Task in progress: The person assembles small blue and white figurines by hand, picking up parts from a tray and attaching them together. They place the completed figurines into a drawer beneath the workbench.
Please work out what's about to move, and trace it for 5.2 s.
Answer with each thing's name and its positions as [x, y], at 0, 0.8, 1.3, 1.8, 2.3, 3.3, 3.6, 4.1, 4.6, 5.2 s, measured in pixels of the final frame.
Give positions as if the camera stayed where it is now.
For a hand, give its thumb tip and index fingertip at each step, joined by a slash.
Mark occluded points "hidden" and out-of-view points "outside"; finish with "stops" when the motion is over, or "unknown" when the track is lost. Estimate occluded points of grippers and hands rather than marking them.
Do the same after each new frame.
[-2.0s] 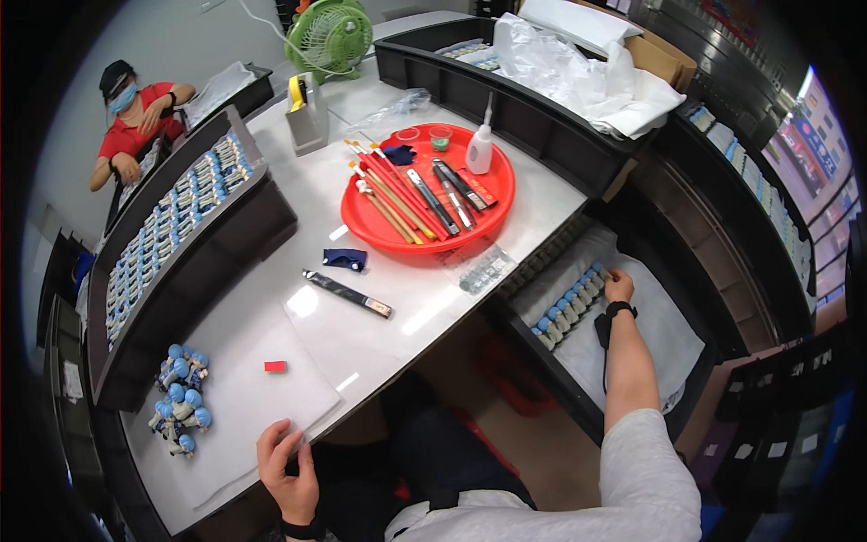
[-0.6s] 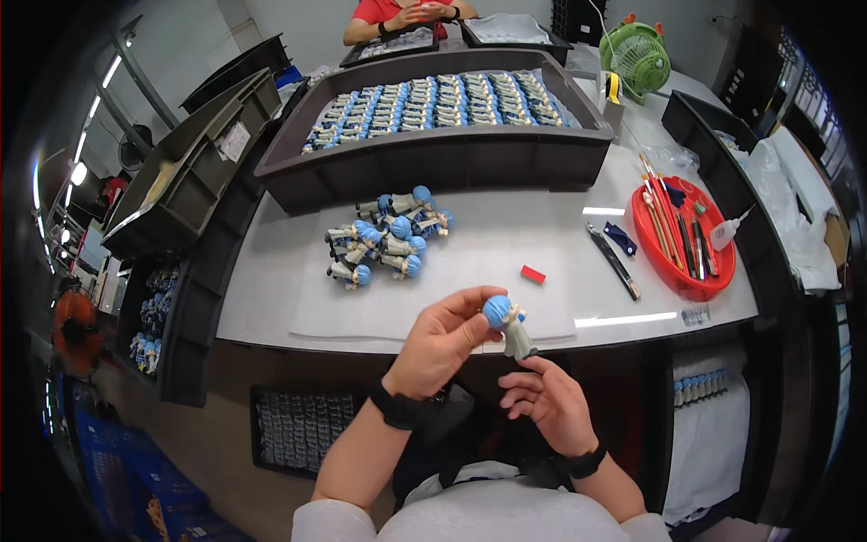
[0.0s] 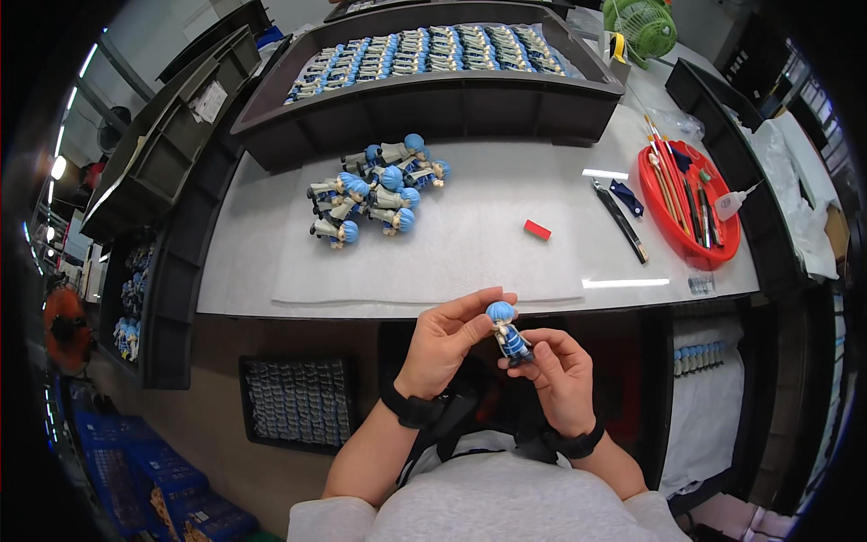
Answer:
blue-haired figurine: [508, 333] [520, 332] [540, 333] [545, 333] [539, 336] [725, 357] [720, 354] hidden hidden hidden
blue-haired figurine: [381, 179] [381, 179] [381, 179] [381, 179] [381, 179] [381, 179] [381, 179] [381, 179] [375, 180] [513, 334]
left hand: [490, 319]/[500, 287] [503, 322]/[511, 305] [522, 324]/[524, 303] [524, 320]/[536, 312] [517, 323]/[525, 312] [496, 297]/[504, 274] [501, 299]/[507, 276] [526, 304]/[531, 284] [397, 188]/[383, 174] [491, 298]/[509, 298]
right hand: [539, 346]/[524, 331] [533, 367]/[551, 325] [575, 337]/[550, 326] [580, 336]/[552, 326] [574, 338]/[544, 332] [720, 362]/[726, 362] [718, 358]/[721, 358] [727, 346]/[733, 343] [671, 326]/[673, 312] [520, 368]/[527, 334]

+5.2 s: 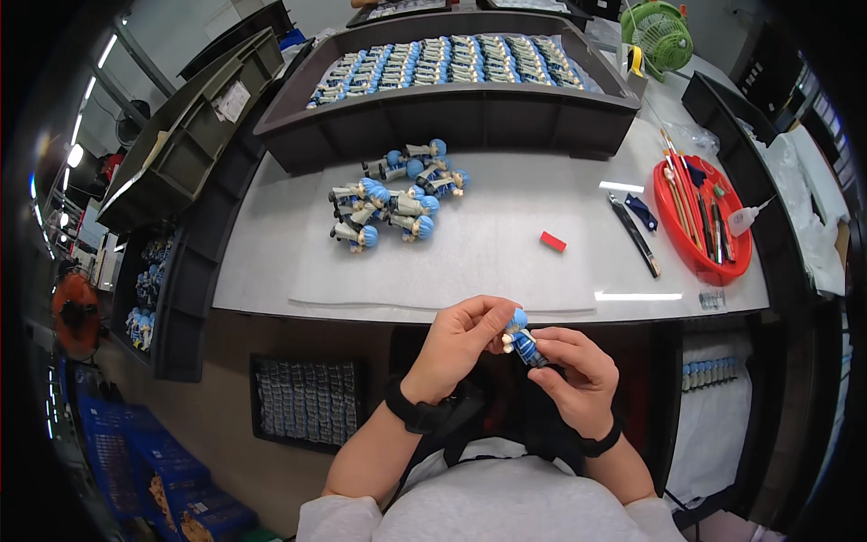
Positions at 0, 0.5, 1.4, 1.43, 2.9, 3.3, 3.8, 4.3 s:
blue-haired figurine: [524, 341] [523, 337] [537, 343] [537, 343] [733, 369] [731, 373] [727, 371] [734, 369]
left hand: [504, 307]/[521, 307] [505, 320]/[515, 303] [518, 330]/[531, 322] [518, 331]/[531, 322] [531, 284]/[539, 268] stops
right hand: [529, 376]/[537, 342] [556, 344]/[531, 332] [533, 376]/[570, 329] [533, 376]/[570, 329] [733, 368]/[736, 365] [732, 378]/[736, 373] [732, 369]/[732, 371] [687, 387]/[683, 371]

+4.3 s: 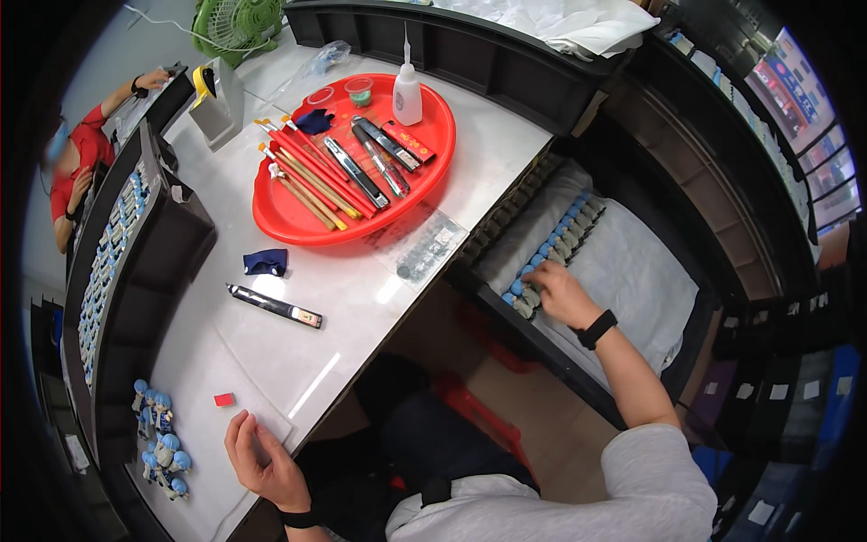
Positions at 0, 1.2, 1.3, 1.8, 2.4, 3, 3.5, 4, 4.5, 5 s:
blue-haired figurine: hidden hidden hidden hidden hidden [192, 500] [213, 488] [211, 486] [212, 481] [216, 487]
left hand: [257, 431]/[249, 417] [259, 431]/[251, 420] [259, 431]/[251, 420] [269, 423]/[260, 413] [177, 397]/[165, 382] [196, 460]/[189, 430] [221, 457]/[211, 433] [230, 463]/[213, 441] [221, 459]/[216, 433] [234, 468]/[213, 446]
right hand: [545, 289]/[526, 279] [554, 251]/[552, 239] [556, 247]/[552, 236] [580, 212]/[585, 194] [453, 334]/[440, 318] [286, 457]/[270, 445] [250, 461]/[228, 433] [260, 477]/[225, 434] [265, 486]/[231, 435] [254, 469]/[237, 443]

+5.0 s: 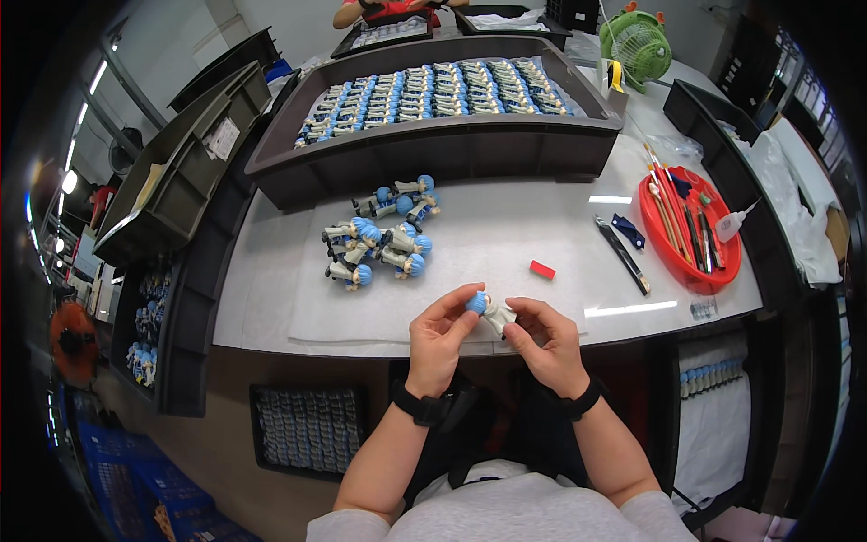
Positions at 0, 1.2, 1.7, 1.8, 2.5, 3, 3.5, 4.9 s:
blue-haired figurine: [492, 312] [747, 378] [743, 372] [744, 372] [739, 369] [736, 369] [741, 372] [737, 363]
left hand: [475, 314]/[474, 283] [471, 320]/[444, 289] [474, 321]/[453, 294] [473, 322]/[452, 296] [470, 322]/[449, 295] [471, 322]/[450, 296] [473, 321]/[454, 296] [481, 310]/[461, 287]
right hand: [506, 330]/[510, 302] [744, 381]/[747, 379] [743, 376]/[747, 371] [744, 376]/[749, 370] [742, 372]/[741, 371] [739, 372]/[739, 371] [743, 376]/[745, 375] [716, 484]/[723, 480]

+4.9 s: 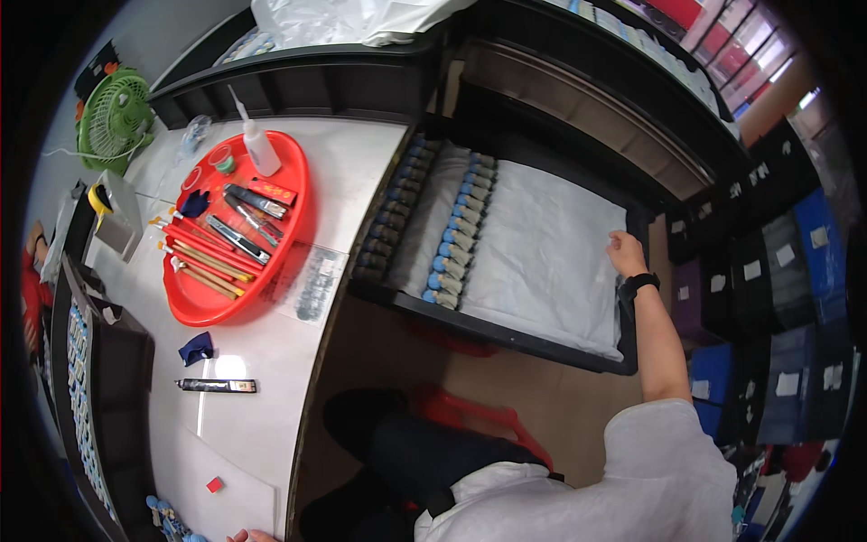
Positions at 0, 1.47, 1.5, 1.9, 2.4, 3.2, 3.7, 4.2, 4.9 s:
white liner sheet: [531, 257] [497, 229] [476, 219] [449, 189] [462, 194] [440, 228] [440, 233] [450, 208] [448, 219]
left hand: [252, 532]/[230, 539] [265, 529]/[245, 532] [265, 529]/[245, 532] [269, 532]/[251, 532] [265, 534]/[250, 532] [267, 540]/[251, 537] [264, 538]/[251, 536] [263, 540]/[250, 533] [267, 533]/[251, 528]
right hand: [610, 247]/[611, 235] [481, 217]/[490, 167] [459, 214]/[471, 163] [361, 225]/[360, 196] [362, 243]/[352, 223] [405, 182]/[400, 156] [382, 208]/[362, 184] [343, 282]/[328, 267] [474, 253]/[479, 260]

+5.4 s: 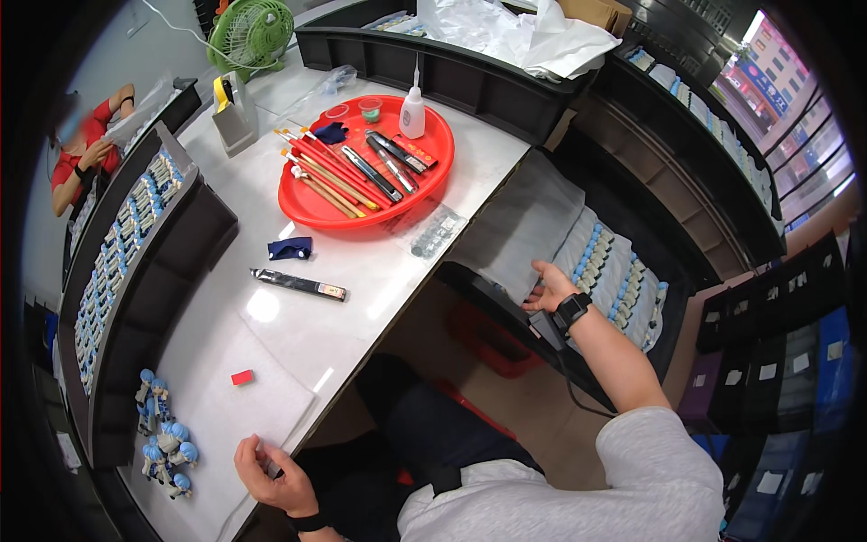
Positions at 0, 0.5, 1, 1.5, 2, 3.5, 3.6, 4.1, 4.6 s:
white liner sheet: [526, 230] [527, 234] [525, 230] [523, 235] [522, 237] [513, 252] stops
left hand: [263, 450]/[253, 438] [263, 450]/[253, 438] [263, 454]/[250, 440] [258, 456]/[249, 444] [258, 463]/[249, 450] [275, 439]/[263, 431] [279, 433]/[267, 427] [210, 465]/[195, 455] [167, 452]/[147, 445]
right hand: [529, 261]/[529, 272] [559, 224]/[558, 238] [578, 211]/[572, 232] [588, 201]/[576, 223] [591, 181]/[578, 202] [539, 250]/[529, 270] [542, 250]/[543, 266] [382, 371]/[371, 358] [264, 448]/[252, 439]

